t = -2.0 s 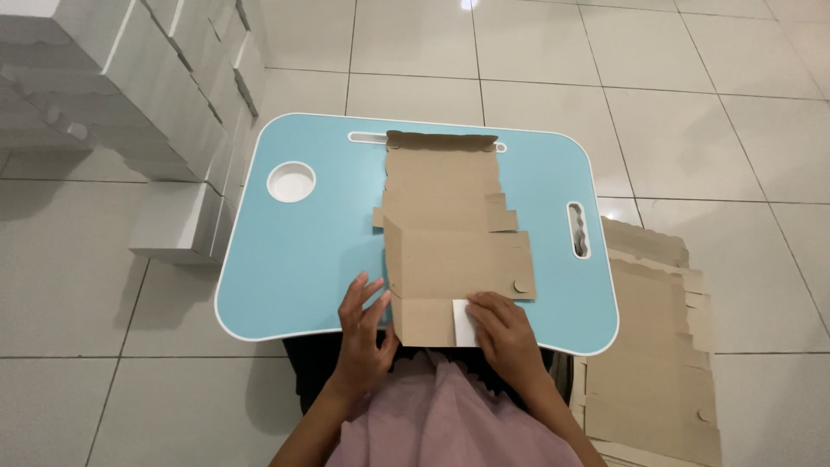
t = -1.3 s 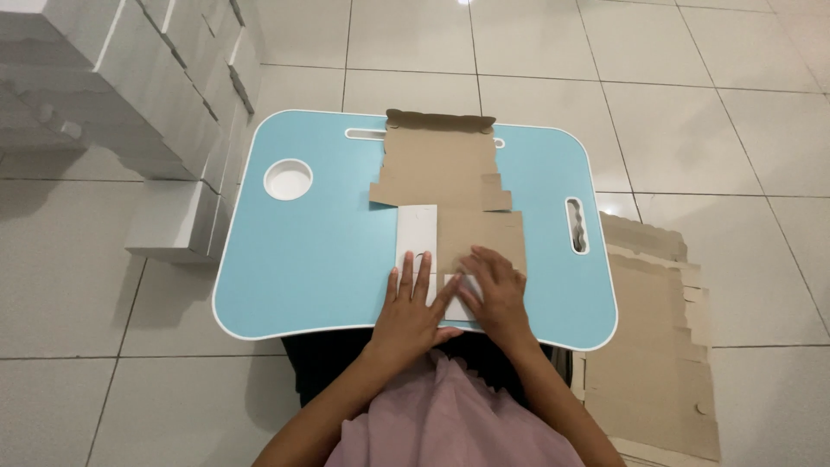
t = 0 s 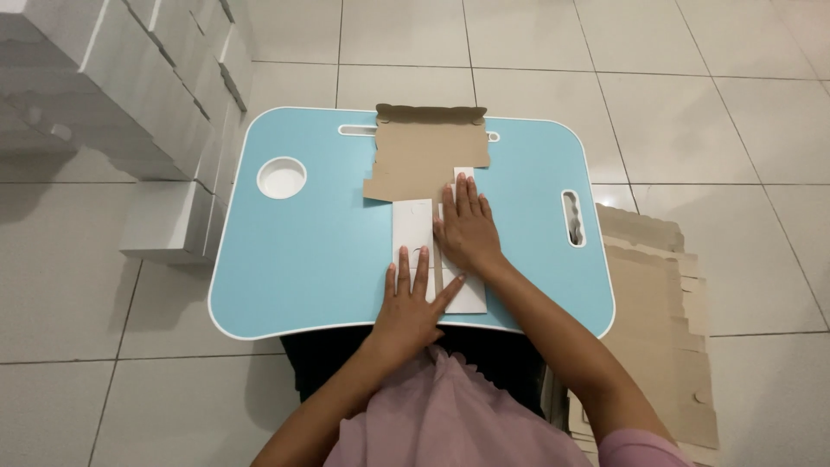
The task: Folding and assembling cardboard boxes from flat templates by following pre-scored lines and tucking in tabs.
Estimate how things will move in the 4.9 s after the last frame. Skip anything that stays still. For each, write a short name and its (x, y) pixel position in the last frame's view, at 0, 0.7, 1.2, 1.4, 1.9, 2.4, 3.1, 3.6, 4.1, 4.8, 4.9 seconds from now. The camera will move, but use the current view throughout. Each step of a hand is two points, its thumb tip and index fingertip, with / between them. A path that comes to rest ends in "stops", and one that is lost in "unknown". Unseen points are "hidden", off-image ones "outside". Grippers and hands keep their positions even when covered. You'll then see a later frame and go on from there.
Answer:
white and brown cardboard box: (432, 208) (425, 207) (436, 205) (439, 219) (450, 227) (452, 227) (446, 228) (447, 232) (448, 231) (438, 232) (438, 228)
left hand: (437, 329)/(461, 275) (392, 195)/(393, 166) (431, 182)/(423, 154) (435, 198)/(430, 169) (446, 213)/(442, 182) (447, 217)/(442, 185) (369, 168)/(362, 144) (402, 147)/(398, 118) (440, 156)/(429, 125) (416, 204)/(406, 168) (414, 197)/(408, 165)
right hand: (435, 218)/(448, 189) (434, 210)/(445, 186) (452, 195)/(449, 173) (501, 156)/(503, 138) (493, 125)/(498, 123) (491, 116)/(486, 137) (442, 146)/(467, 123) (441, 146)/(465, 125) (442, 146)/(465, 126) (458, 206)/(470, 172) (454, 199)/(468, 168)

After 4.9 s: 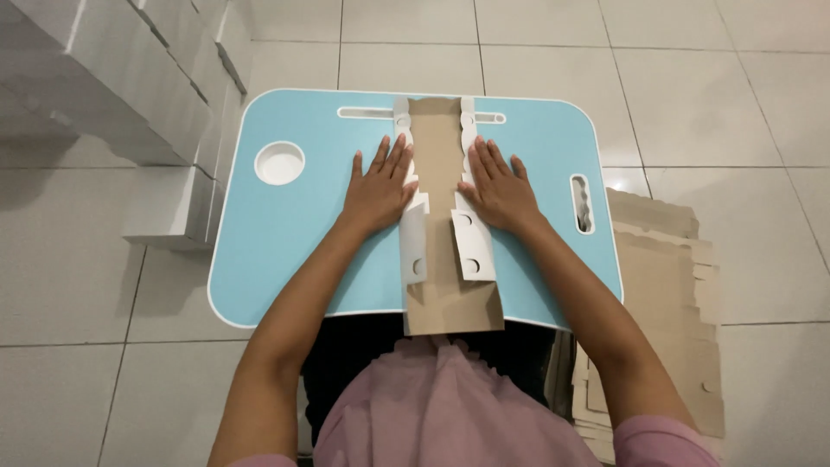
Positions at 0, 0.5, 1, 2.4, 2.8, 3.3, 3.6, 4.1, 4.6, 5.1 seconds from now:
white and brown cardboard box: (441, 214) (445, 209) (444, 208) (441, 213) (439, 210) (430, 208) (427, 210) (423, 210) (430, 210) (459, 212)
left hand: (416, 182)/(409, 149) (394, 256)/(394, 213) (442, 330)/(425, 265) (410, 278)/(400, 281) (382, 259)/(379, 242) (466, 304)/(466, 275) (453, 305)/(456, 278) (448, 303)/(452, 272) (455, 313)/(468, 271) (431, 274)/(433, 247)
right hand: (457, 183)/(471, 150) (508, 251)/(498, 210) (448, 328)/(466, 267) (490, 271)/(491, 258) (495, 258)/(503, 275) (474, 267)/(477, 276) (468, 285)/(467, 275) (473, 289)/(482, 261) (474, 281)/(461, 274) (523, 257)/(532, 237)

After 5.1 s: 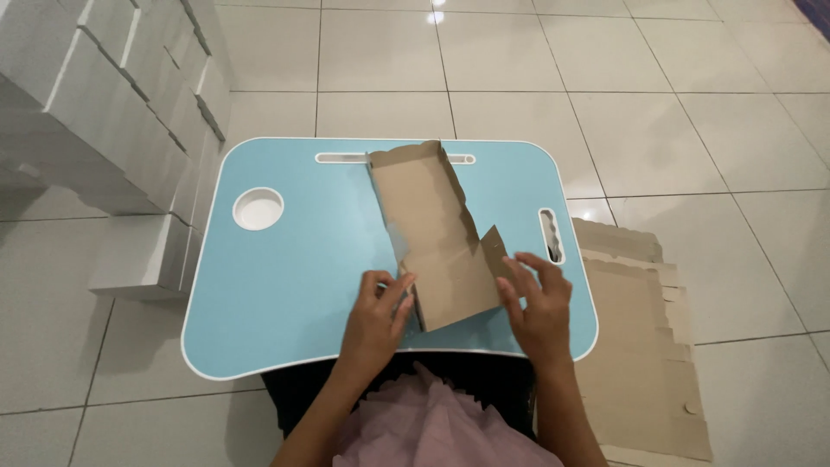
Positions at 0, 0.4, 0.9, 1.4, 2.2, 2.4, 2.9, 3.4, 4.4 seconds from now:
white and brown cardboard box: (436, 239) (443, 243) (445, 232) (438, 232) (424, 231) (425, 222) (414, 185) stops
left hand: (412, 300)/(413, 274) (424, 319)/(422, 291) (424, 292)/(415, 258) (435, 286)/(420, 256) (468, 191)/(449, 193) (463, 186)/(457, 180) (446, 186)/(450, 171) (448, 192)/(451, 185) (455, 190)/(448, 206)
right hand: (498, 278)/(505, 259) (437, 334)/(437, 317) (452, 298)/(447, 281) (442, 299)/(436, 281) (467, 224)/(484, 249) (473, 212)/(481, 236) (479, 183)/(477, 198) stops

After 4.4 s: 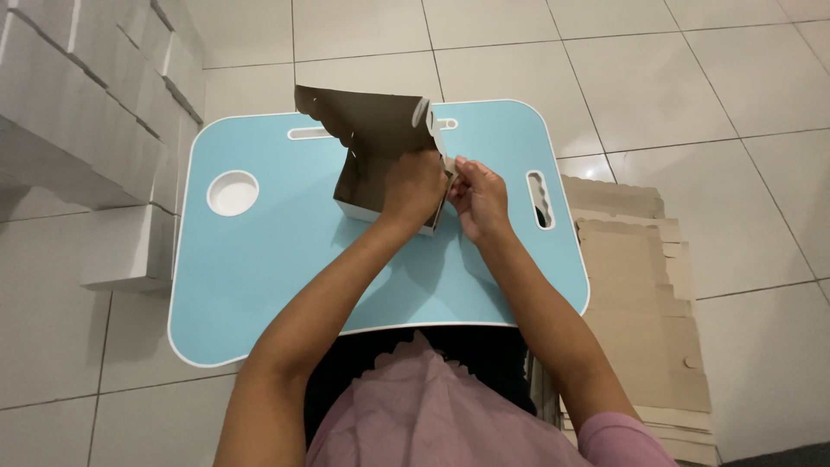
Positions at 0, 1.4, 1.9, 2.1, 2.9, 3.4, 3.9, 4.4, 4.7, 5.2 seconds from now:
white and brown cardboard box: (386, 166) (389, 176) (402, 185) (400, 181) (405, 148) (411, 152) (412, 156) stops
left hand: (437, 167)/(430, 184) (442, 184)/(437, 199) (438, 178)/(427, 175) (393, 178)/(389, 175) (344, 161)/(340, 151) (345, 166)/(339, 154) (347, 161)/(336, 153) (346, 158)/(332, 152) (351, 160)/(352, 151) (364, 168)/(354, 128)
right hand: (458, 160)/(462, 175) (447, 160)/(457, 171) (455, 187)/(447, 205) (409, 200)/(397, 181) (364, 145)/(364, 145) (367, 153)/(371, 150) (364, 158)/(371, 152) (355, 166)/(372, 163) (352, 159)/(370, 168) (376, 163)/(353, 124)

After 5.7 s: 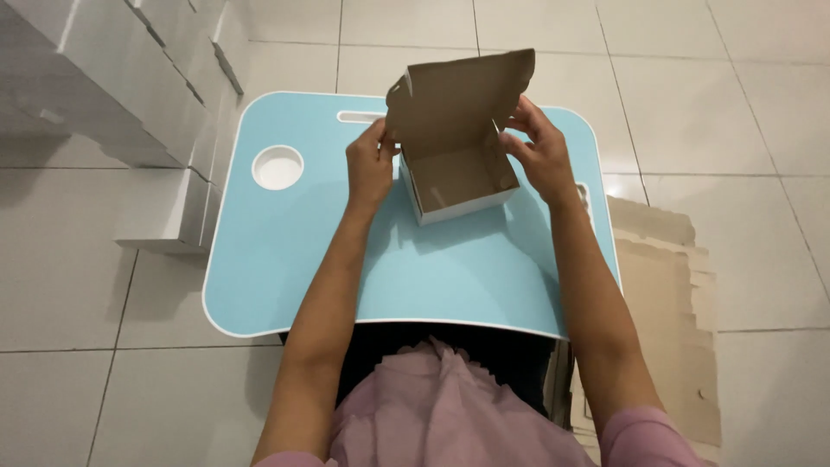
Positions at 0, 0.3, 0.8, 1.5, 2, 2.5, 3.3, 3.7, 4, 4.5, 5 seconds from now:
white and brown cardboard box: (456, 145) (446, 152) (450, 158) (428, 161) (425, 159) (428, 159) (490, 180) (506, 180) (504, 181) (505, 180) (498, 176)
left hand: (389, 131)/(400, 117) (381, 131)/(390, 117) (391, 129)/(381, 89) (475, 134)/(475, 122) (480, 148)/(481, 134) (487, 170)/(497, 152) (445, 149)/(443, 159) (464, 171)/(461, 172) (460, 169)/(462, 166) (466, 172)/(467, 163) (457, 163)/(439, 172)
right hand: (500, 134)/(514, 93) (494, 137)/(495, 110) (492, 127)/(507, 123) (484, 150)/(496, 144) (495, 149)/(492, 143) (476, 161)/(497, 122) (502, 150)/(510, 151) (475, 170)/(476, 168) (473, 172)/(471, 173) (471, 175)/(479, 172) (461, 190)/(455, 167)

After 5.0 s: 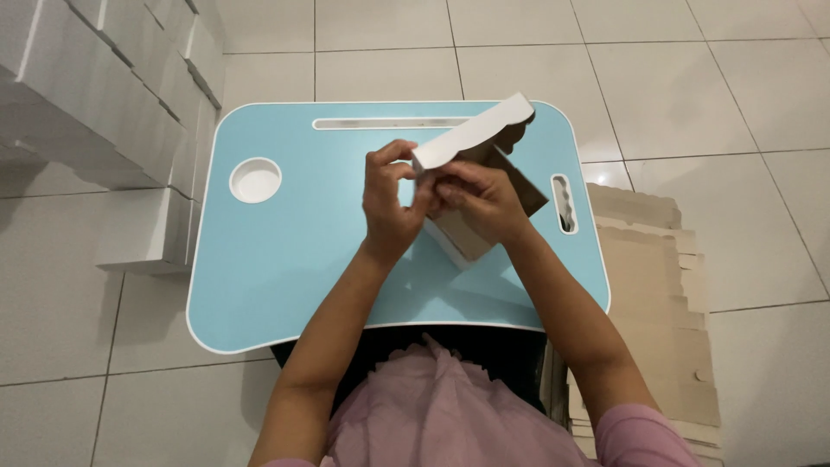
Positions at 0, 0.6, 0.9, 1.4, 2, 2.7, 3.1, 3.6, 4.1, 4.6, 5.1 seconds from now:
white and brown cardboard box: (477, 179) (425, 190) (428, 183) (429, 183) (432, 185) (433, 179) (435, 177) (448, 179) (155, 192) (161, 212) (173, 202)
left hand: (435, 168)/(417, 178) (362, 136)/(347, 126) (366, 159)/(367, 130) (369, 162)/(384, 143) (360, 157)/(381, 136) (407, 181)/(396, 133) (409, 180)/(376, 142) (421, 184)/(391, 141) (111, 235)/(62, 229) (133, 239)/(107, 249) (141, 231)/(123, 244)
right hand: (442, 193)/(435, 171) (468, 172)/(473, 151) (479, 158)/(478, 169) (472, 157)/(464, 142) (483, 150)/(469, 130) (445, 172)/(468, 123) (465, 171)/(475, 131) (499, 170)/(474, 138) (494, 165)/(466, 153) (485, 168)/(462, 161) (478, 164)/(460, 160)

